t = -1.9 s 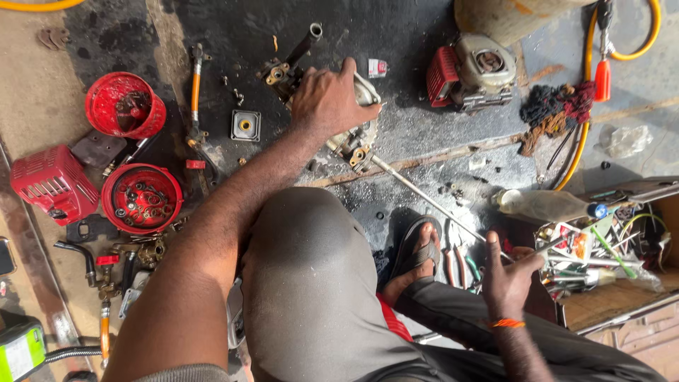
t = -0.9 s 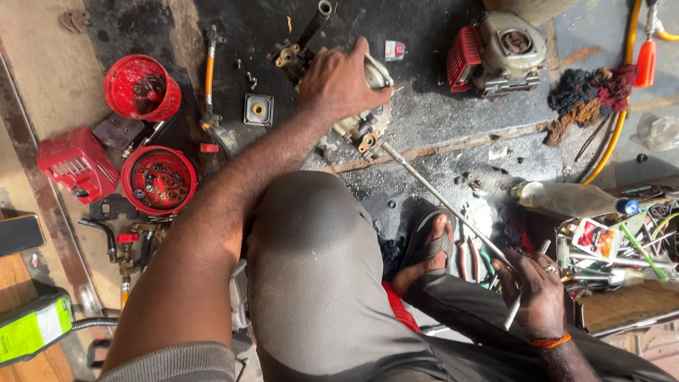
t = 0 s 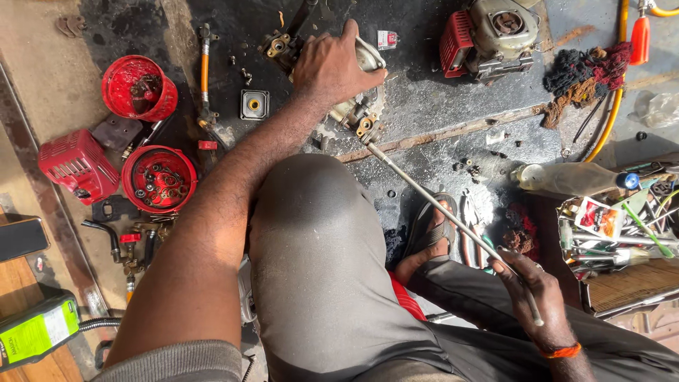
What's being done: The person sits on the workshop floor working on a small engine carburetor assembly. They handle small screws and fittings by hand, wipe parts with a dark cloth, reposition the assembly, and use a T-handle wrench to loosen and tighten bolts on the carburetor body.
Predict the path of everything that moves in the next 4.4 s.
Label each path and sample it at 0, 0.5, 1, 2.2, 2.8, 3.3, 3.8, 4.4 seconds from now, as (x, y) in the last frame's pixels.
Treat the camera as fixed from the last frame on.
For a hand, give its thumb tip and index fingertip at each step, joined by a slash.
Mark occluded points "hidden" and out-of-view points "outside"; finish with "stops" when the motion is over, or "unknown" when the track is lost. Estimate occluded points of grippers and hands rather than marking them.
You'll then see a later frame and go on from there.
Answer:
steel T-handle socket wrench: (441, 208) (436, 203) (445, 202) (436, 204) (440, 208) (447, 195) stops
right hand: (496, 268)/(499, 255) (495, 259)/(494, 252) (508, 273)/(521, 239) (524, 249)/(505, 244) (501, 262)/(511, 252) (502, 228)/(528, 238) (515, 254)/(514, 237) (520, 222)/(504, 231)

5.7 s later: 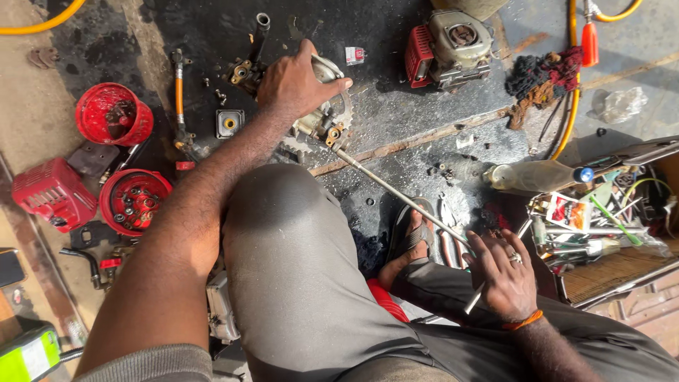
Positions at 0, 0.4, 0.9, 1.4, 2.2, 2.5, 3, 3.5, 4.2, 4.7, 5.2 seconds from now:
right hand: (467, 258)/(474, 232) (460, 252)/(466, 245) (469, 264)/(475, 257) (465, 255)/(469, 246) (465, 254)/(470, 246) (476, 256)/(475, 240) (461, 237)/(468, 239) (463, 243)/(473, 241) (455, 264)/(462, 261) (449, 259)/(456, 259) (452, 256)/(459, 262)

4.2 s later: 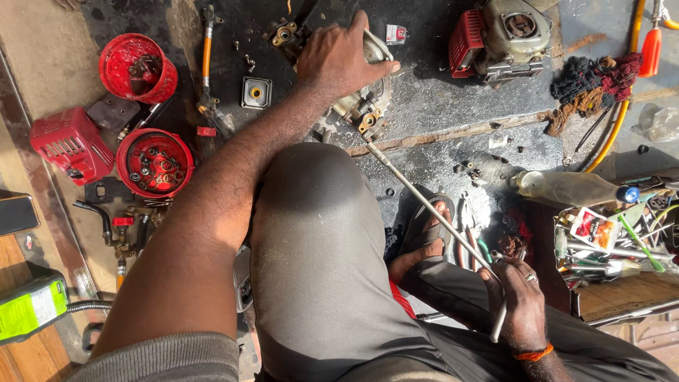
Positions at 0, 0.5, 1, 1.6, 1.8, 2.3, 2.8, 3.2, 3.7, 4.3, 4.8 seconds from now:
steel T-handle socket wrench: (436, 213) (430, 206) (433, 207) (504, 185) (503, 201) (481, 215) (468, 222) (469, 215) (466, 214) (467, 211) (461, 209)
grey metal carburetor assembly with brass fittings: (337, 74) (338, 74) (336, 74) (349, 73) (353, 82) (357, 90) stops
left hand: (389, 69)/(358, 13) (389, 68)/(358, 18) (389, 68)/(359, 26) (366, 16)/(332, 33) (337, 16)/(307, 34) (309, 73)/(316, 110) (261, 261)/(265, 170) (341, 248)/(286, 187) (483, 218)/(492, 238) (477, 210)/(489, 227) (471, 203)/(481, 221)
right hand: (483, 272)/(492, 270) (476, 265)/(483, 266) (479, 262)/(484, 269) (536, 255)/(525, 264) (544, 261)/(527, 275) (530, 289)/(510, 298) (518, 290)/(502, 298) (516, 284)/(513, 278) (545, 291)/(549, 271) (539, 282)/(524, 271) (537, 274)/(513, 281)

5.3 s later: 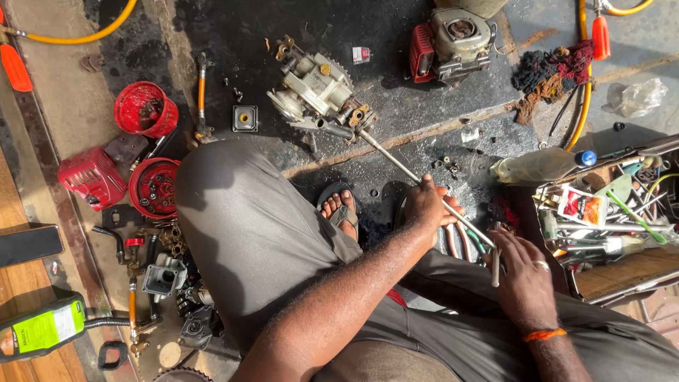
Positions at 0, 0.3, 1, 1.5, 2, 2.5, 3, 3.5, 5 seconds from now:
steel T-handle socket wrench: (429, 190) (427, 189) (428, 189) (430, 189) (444, 179) (441, 180) (442, 177) stops
left hand: (425, 178)/(440, 193) (422, 176)/(436, 191) (419, 174)/(438, 188) (425, 173)/(441, 188) (439, 165)/(454, 177) (433, 163)/(452, 175) (427, 158)/(444, 170) (426, 154)/(441, 166) (422, 148)/(438, 162)
right hand: (501, 249)/(503, 242) (504, 241)/(491, 237) (493, 245)/(506, 235) (502, 233)/(485, 255) (503, 245)/(490, 244) (499, 241)/(489, 244) (506, 232)/(502, 217) (512, 240)/(502, 239) (524, 224)/(512, 232)

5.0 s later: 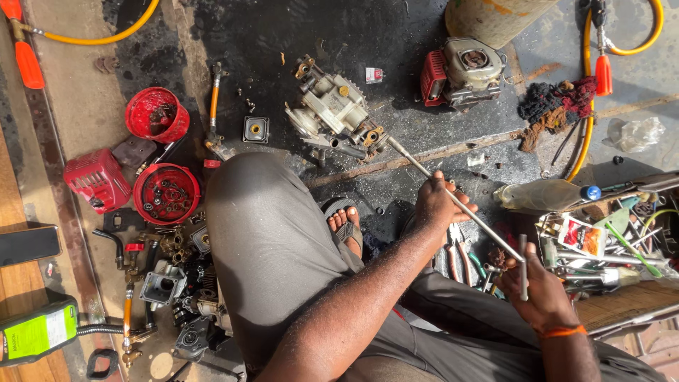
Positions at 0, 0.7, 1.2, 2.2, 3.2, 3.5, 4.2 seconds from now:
left hand: (435, 174)/(450, 189) (437, 173)/(452, 188) (434, 171)/(449, 185) (431, 171)/(445, 185) (429, 171)/(445, 184) (443, 174)/(445, 184) (366, 115)/(347, 77)
right hand: (533, 256)/(519, 262) (521, 263)/(531, 245) (535, 259)/(530, 259) (533, 257)/(525, 261) (546, 257)/(544, 250) (500, 260)/(514, 236) (503, 254)/(509, 237)

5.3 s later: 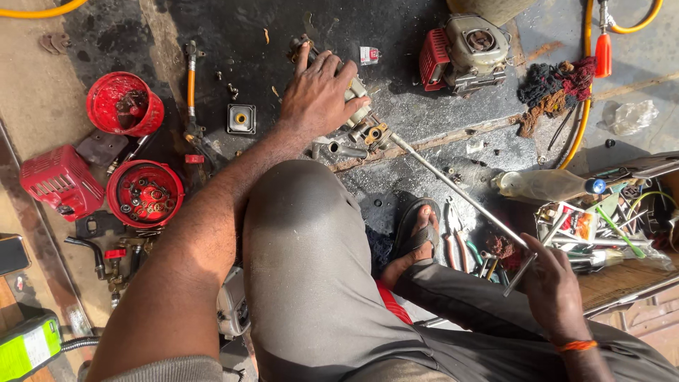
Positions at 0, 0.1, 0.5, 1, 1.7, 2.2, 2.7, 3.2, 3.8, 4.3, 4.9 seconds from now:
steel T-handle socket wrench: (462, 193) (463, 195) (454, 195) (446, 220) (437, 210) (443, 208) (444, 210) (436, 215) (441, 215) (442, 212) (444, 205)
right hand: (526, 266)/(526, 238) (522, 266)/(524, 236) (508, 243)/(495, 255) (496, 278)/(497, 271) (500, 271)/(502, 255) (507, 290)/(512, 261) (510, 279)/(519, 252) (505, 278)/(489, 268) (521, 271)/(496, 273) (493, 278)/(505, 258) (493, 239)/(512, 251)

